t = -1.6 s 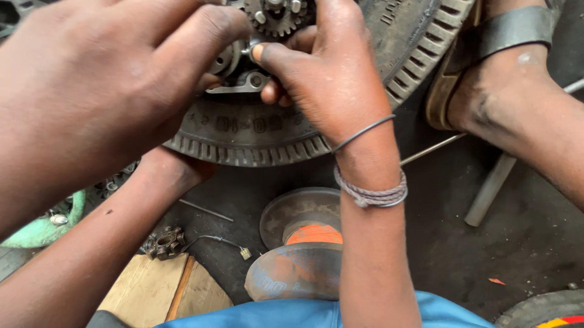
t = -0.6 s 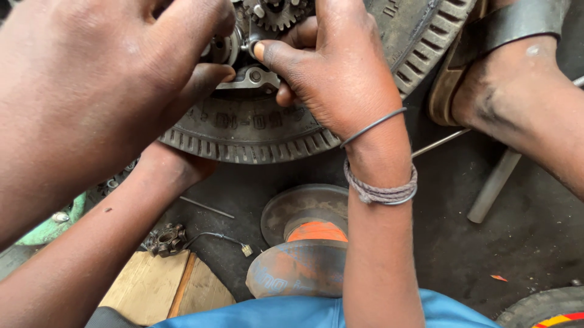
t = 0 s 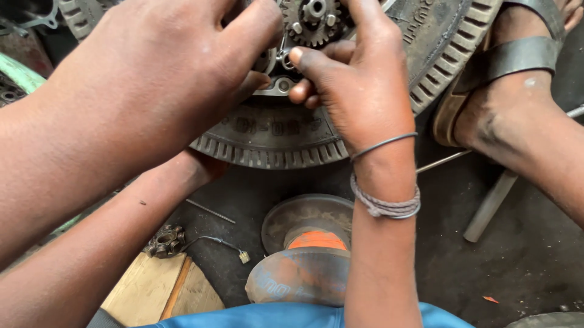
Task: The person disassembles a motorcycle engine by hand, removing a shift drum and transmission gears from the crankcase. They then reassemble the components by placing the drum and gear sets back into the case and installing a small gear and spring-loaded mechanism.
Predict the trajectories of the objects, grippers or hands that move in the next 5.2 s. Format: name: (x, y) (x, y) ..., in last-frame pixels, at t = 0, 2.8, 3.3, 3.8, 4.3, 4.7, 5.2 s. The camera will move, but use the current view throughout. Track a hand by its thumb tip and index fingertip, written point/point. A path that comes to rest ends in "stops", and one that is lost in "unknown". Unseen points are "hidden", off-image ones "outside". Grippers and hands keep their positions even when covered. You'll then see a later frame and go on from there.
transmission gear set on shaft: (313, 18) (322, 11) hidden hidden hidden hidden hidden
cylindrical metal shift drum: (266, 60) (264, 31) hidden hidden hidden hidden hidden
small metal shift fork: (287, 57) (293, 43) (306, 34) hidden hidden hidden (302, 26)
left hand: (239, 72)/(254, 29) (183, 62)/(237, 56) (176, 90)/(223, 69) (176, 90)/(220, 71) (159, 75)/(218, 59) (164, 58)/(226, 37) (184, 48)/(240, 33)
right hand: (294, 52)/outside (292, 59)/outside (305, 39)/outside (317, 22)/(321, 37) outside/(352, 16) outside/(352, 15) (313, 20)/(332, 13)

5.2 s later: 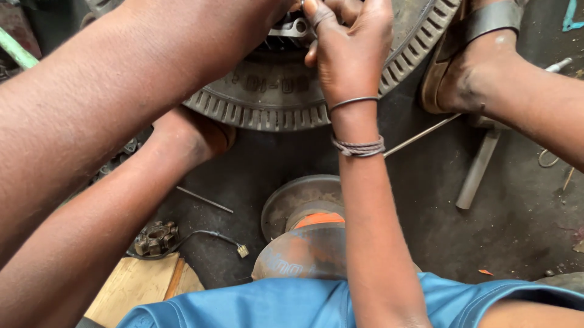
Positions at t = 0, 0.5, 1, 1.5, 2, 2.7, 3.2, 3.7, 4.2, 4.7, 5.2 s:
small metal shift fork: (302, 4) (311, 6) outside (336, 10) (329, 8) (329, 14) (309, 16) stops
left hand: (196, 15)/(245, 10) (229, 25)/(247, 20) (279, 52)/(279, 7) unknown
right hand: outside (318, 18)/outside (323, 14)/outside (332, 11)/outside (327, 9)/outside (298, 43)/outside (318, 12)/outside outside (310, 16)/outside (305, 18)/outside (331, 6)/outside

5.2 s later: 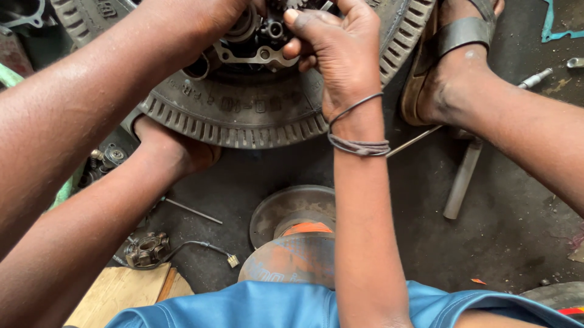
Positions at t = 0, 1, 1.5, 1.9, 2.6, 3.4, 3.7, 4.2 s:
transmission gear set on shaft: (294, 5) hidden hidden (279, 15) (286, 15) hidden hidden (287, 14)
cylindrical metal shift drum: (240, 25) (239, 25) (232, 30) (237, 34) (239, 36) (236, 38) stops
small metal shift fork: (275, 29) (260, 26) (262, 33) (261, 38) (265, 39) (262, 40) (260, 41) (261, 35)
right hand: (294, 13)/outside (266, 19)/(275, 20) (280, 13)/(284, 14) (273, 24)/outside (275, 26)/outside (260, 49)/(288, 42) (260, 48)/outside (261, 44)/outside

